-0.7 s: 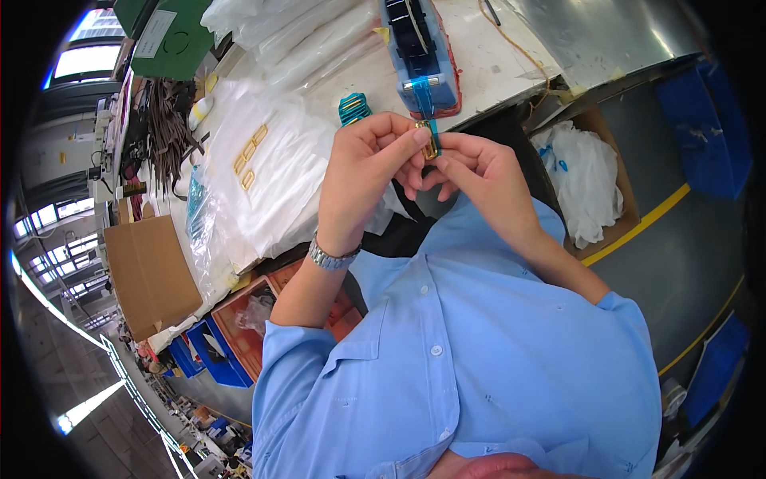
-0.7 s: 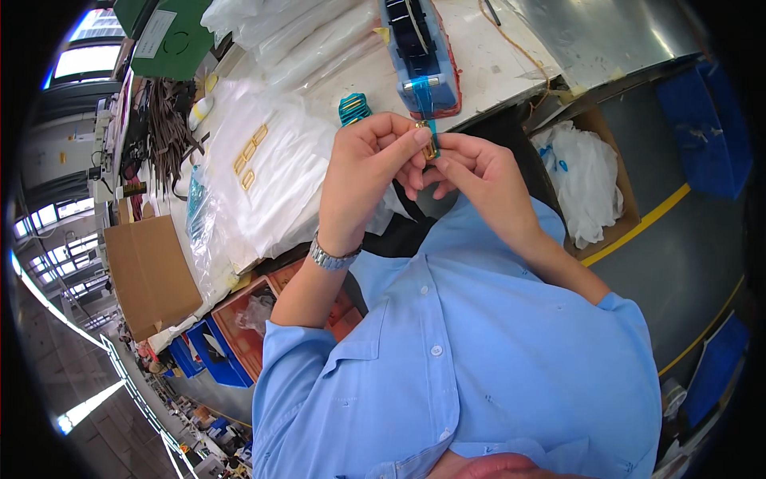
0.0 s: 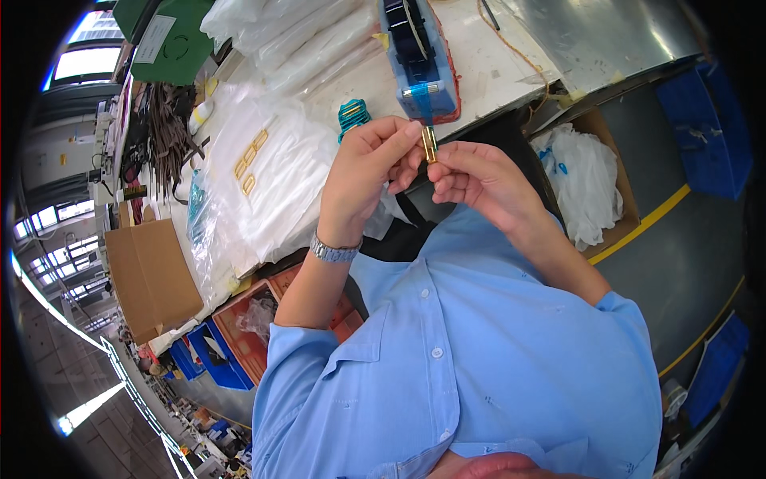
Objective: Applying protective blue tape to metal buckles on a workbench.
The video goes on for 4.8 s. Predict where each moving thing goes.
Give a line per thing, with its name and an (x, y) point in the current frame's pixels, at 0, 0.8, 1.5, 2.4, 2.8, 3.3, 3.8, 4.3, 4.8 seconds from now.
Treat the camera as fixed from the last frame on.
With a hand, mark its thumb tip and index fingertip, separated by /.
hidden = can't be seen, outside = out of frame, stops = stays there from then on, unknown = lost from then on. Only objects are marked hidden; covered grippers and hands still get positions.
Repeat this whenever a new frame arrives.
gold metal buckle: (430, 145) (427, 139) (421, 130) (419, 134) (420, 122) (419, 122) (415, 131) (416, 121) (409, 120)
left hand: (420, 134)/(424, 144) (416, 133)/(431, 142) (414, 124)/(434, 134) (419, 147)/(416, 143) (414, 114)/(418, 134) (414, 115)/(407, 134) (408, 143)/(407, 125) (405, 115)/(410, 108) (405, 104)/(411, 99)
right hand: (446, 151)/(433, 161) (459, 140)/(439, 153) (438, 111)/(415, 118) (440, 136)/(417, 136) (442, 134)/(422, 137) (429, 111)/(414, 118) (432, 125)/(413, 128) (439, 121)/(418, 124) (429, 111)/(407, 119)

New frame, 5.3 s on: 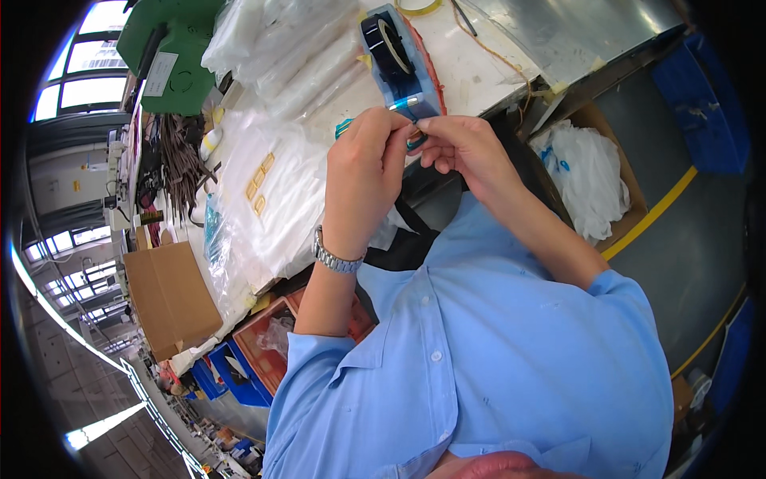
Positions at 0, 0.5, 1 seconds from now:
gold metal buckle: (415, 138) (428, 179) (408, 179)
left hand: (406, 130)/(404, 127) (416, 164)/(420, 146) (400, 178)/(392, 156)
right hand: (427, 125)/(412, 138) (432, 163)/(424, 166) (418, 171)/(413, 168)

